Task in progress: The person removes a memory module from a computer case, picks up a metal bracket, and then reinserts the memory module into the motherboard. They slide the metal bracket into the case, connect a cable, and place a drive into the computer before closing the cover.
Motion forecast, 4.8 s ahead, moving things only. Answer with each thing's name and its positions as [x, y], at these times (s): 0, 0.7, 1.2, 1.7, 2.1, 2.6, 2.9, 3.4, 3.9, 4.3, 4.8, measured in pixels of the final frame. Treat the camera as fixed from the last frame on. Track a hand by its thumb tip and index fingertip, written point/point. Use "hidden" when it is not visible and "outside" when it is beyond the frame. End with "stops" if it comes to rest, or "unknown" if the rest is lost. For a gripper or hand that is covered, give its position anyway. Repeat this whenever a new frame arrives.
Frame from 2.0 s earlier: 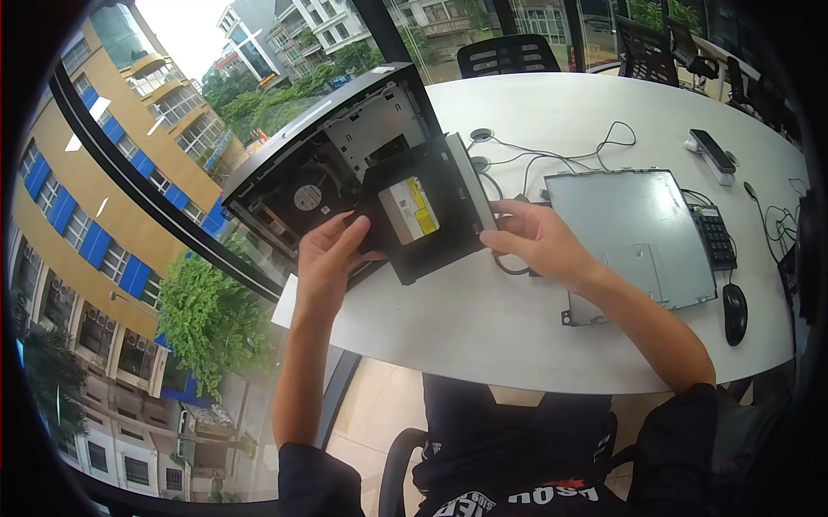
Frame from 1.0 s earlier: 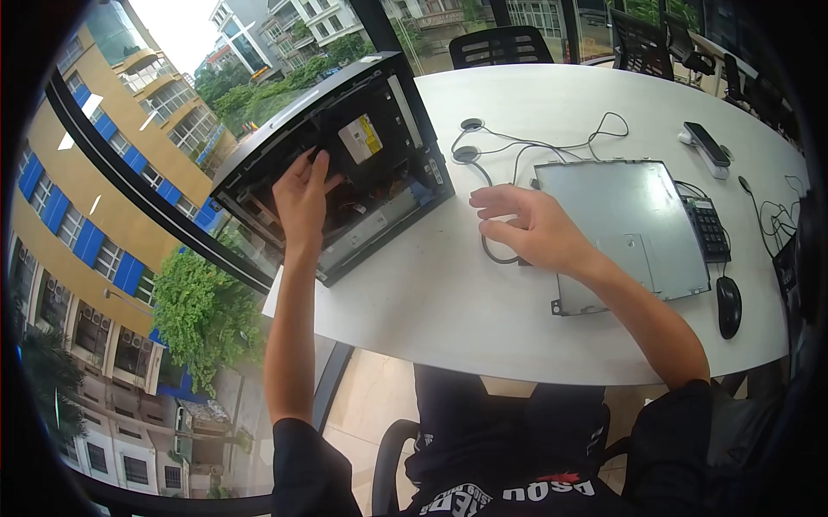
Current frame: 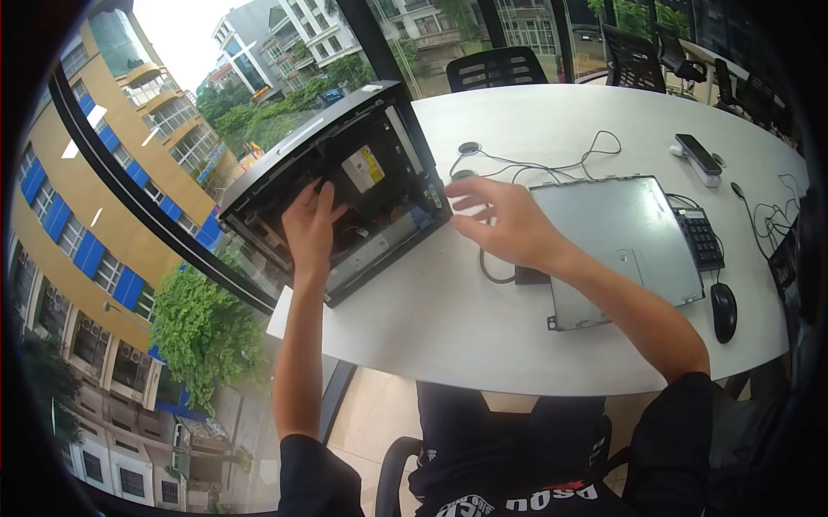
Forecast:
left hand: [329, 182]/[324, 177] [331, 180]/[328, 174] [329, 185]/[316, 187] [328, 184]/[316, 184] [382, 167]/[340, 110] [376, 165]/[340, 114] [376, 160]/[340, 115] [380, 159]/[341, 110] [348, 178]/[345, 101] [353, 184]/[339, 112] [348, 176]/[338, 114]
right hand: [460, 221]/[451, 195] [381, 168]/[401, 129] [380, 169]/[413, 135] [381, 169]/[410, 137] [383, 169]/[405, 136] [409, 221]/[424, 194] [387, 217]/[395, 203] [453, 337]/[443, 322] [473, 396]/[457, 374] [476, 393]/[458, 371] [477, 390]/[458, 371]

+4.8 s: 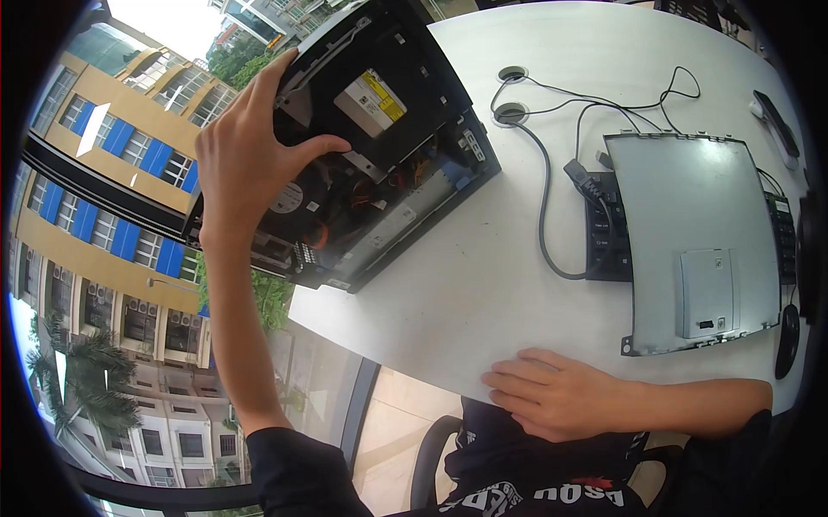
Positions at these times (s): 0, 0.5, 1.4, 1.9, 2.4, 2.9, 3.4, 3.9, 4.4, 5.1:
metal computer case side cover: [695, 239] [695, 239] [715, 244] [715, 248] [720, 296] [478, 345] [462, 338] [455, 326] [461, 320] [462, 317]
left hand: [336, 139]/[298, 54] [357, 129]/[313, 33] [708, 342]/[712, 247] [719, 341]/[716, 251] [704, 443]/[736, 331] [487, 475]/[452, 384] [461, 446]/[428, 360] [455, 426]/[421, 347] [462, 419]/[429, 340] [441, 420]/[411, 328]
right hand: [522, 420]/[503, 398] [524, 423]/[502, 400] [521, 415]/[507, 398] [523, 419]/[507, 403] [519, 407]/[497, 390] [517, 423]/[503, 404] [522, 418]/[507, 401] [519, 419]/[501, 404] [519, 417]/[503, 402] [515, 438]/[502, 433]

